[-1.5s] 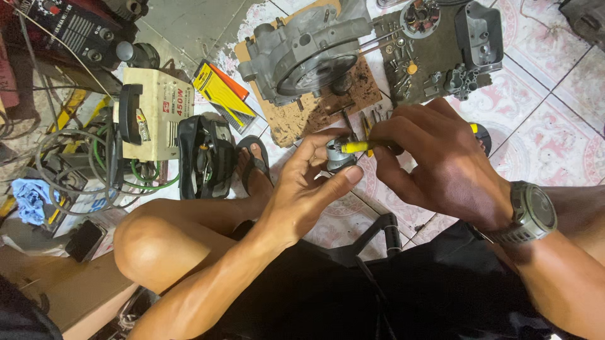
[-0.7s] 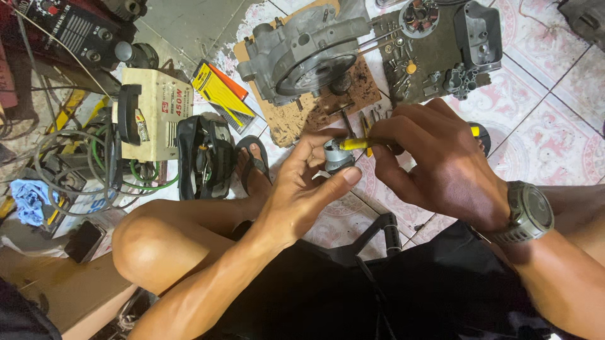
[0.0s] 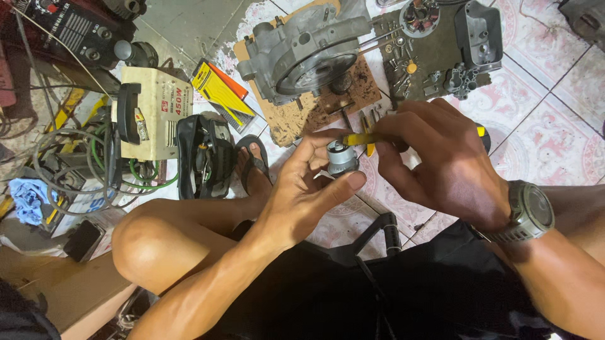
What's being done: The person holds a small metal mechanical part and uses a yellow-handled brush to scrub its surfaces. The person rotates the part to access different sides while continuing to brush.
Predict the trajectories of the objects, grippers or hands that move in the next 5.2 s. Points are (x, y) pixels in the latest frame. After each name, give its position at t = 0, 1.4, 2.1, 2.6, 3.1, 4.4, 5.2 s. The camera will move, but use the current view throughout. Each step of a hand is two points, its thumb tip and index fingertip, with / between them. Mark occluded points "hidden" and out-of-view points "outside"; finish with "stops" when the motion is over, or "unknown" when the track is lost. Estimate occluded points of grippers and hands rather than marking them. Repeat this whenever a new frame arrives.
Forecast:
left hand: (357, 177)/(349, 144) (356, 176)/(350, 131) (361, 179)/(348, 134) (362, 182)/(346, 134) (363, 183)/(348, 132) (345, 160)/(343, 122) (349, 169)/(345, 126)
right hand: (379, 137)/(376, 133) (382, 138)/(379, 134) (380, 142)/(376, 136) (382, 139)/(380, 138) (382, 139)/(380, 138) (377, 147)/(376, 144) (383, 146)/(378, 145)

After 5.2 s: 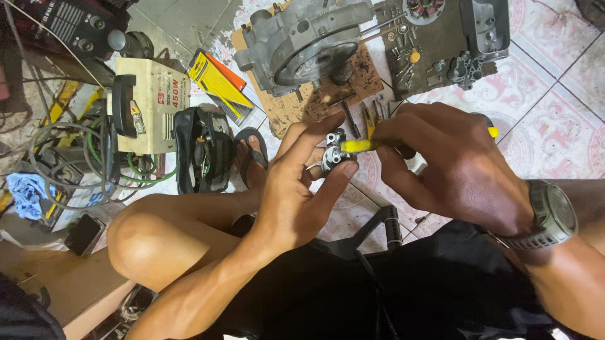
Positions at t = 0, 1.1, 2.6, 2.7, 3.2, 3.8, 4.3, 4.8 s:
yellow-handled brush: (364, 145) (363, 142) (364, 145) (365, 144) (366, 144) (367, 146) (367, 145) (360, 158)
left hand: (349, 164)/(345, 120) (349, 164)/(342, 120) (353, 169)/(335, 113) (354, 167)/(335, 112) (354, 167)/(336, 113) (354, 168)/(336, 114) (357, 171)/(341, 117) (356, 167)/(338, 114)
right hand: (385, 141)/(380, 140) (380, 141)/(379, 134) (383, 143)/(381, 139) (382, 140)/(380, 139) (383, 140)/(381, 138) (383, 143)/(382, 142) (381, 143)/(382, 141) (376, 151)/(376, 151)

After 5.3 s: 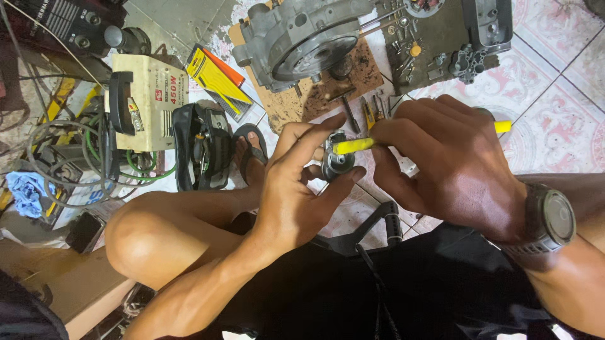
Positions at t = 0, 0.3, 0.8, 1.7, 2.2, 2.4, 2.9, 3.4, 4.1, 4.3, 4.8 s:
yellow-handled brush: (363, 144) (359, 149) (359, 151) (359, 148) (359, 152) (358, 157) (357, 160) (359, 157) (359, 156) (361, 153) (363, 150)
right hand: (379, 139)/(378, 141) (373, 144)/(377, 144) (379, 144)/(374, 143) (378, 142)/(374, 142) (378, 146)/(376, 142) (376, 150)/(377, 149) (372, 151)/(377, 152) (376, 148)/(374, 147) (374, 148)/(375, 149) (379, 147)/(376, 141) (381, 141)/(380, 143)

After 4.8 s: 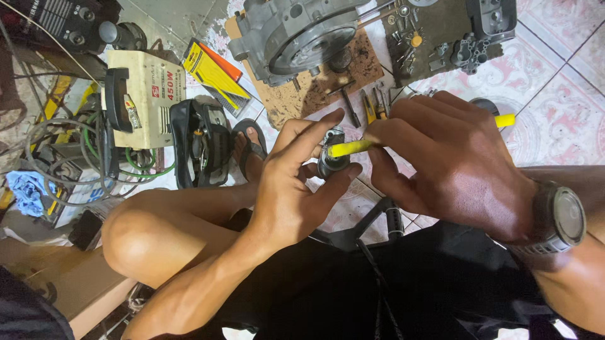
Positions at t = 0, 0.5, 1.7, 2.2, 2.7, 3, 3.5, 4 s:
small gray metal mechanical part: (331, 157) (338, 164) (326, 148) (319, 151) (318, 151) (317, 146) stops
yellow-handled brush: (359, 146) (356, 151) (362, 137) (365, 131) (358, 135) (361, 130) stops
left hand: (355, 168)/(343, 116) (357, 174)/(349, 123) (350, 163)/(336, 112) (347, 161)/(325, 125) (348, 161)/(326, 127) (344, 156)/(324, 111) (346, 158)/(324, 116) (343, 154)/(321, 114)
right hand: (378, 137)/(376, 138) (371, 144)/(371, 142) (380, 133)/(378, 130) (381, 127)/(384, 127) (374, 132)/(377, 132) (375, 129)/(380, 128) stops

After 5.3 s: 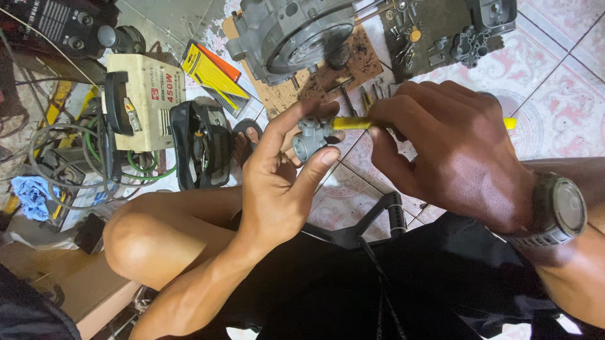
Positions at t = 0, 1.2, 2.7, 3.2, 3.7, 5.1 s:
small gray metal mechanical part: (312, 139) (315, 141) (317, 143) (323, 148) (327, 150) (331, 158)
yellow-handled brush: (360, 123) (356, 130) (353, 136) (351, 139) (350, 135) (349, 143)
left hand: (334, 153)/(314, 103) (327, 155)/(322, 101) (327, 158)/(329, 105) (345, 166)/(336, 119) (345, 170)/(326, 118) (352, 176)/(329, 134)
right hand: (377, 123)/(379, 120) (371, 128)/(370, 121) (368, 136)/(369, 128) (369, 140)/(368, 124) (367, 131)/(367, 121) (365, 137)/(363, 130)

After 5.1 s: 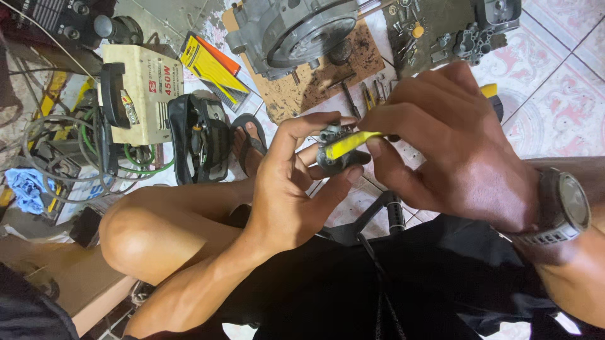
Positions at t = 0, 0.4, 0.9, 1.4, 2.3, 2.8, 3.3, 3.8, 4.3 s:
right hand: (370, 135)/(369, 128) (368, 137)/(369, 129) (369, 133)/(370, 127) (368, 135)/(371, 128) (366, 140)/(366, 129) (367, 139)/(367, 129) (365, 146)/(365, 133) (367, 142)/(367, 129) (367, 139)/(367, 128)

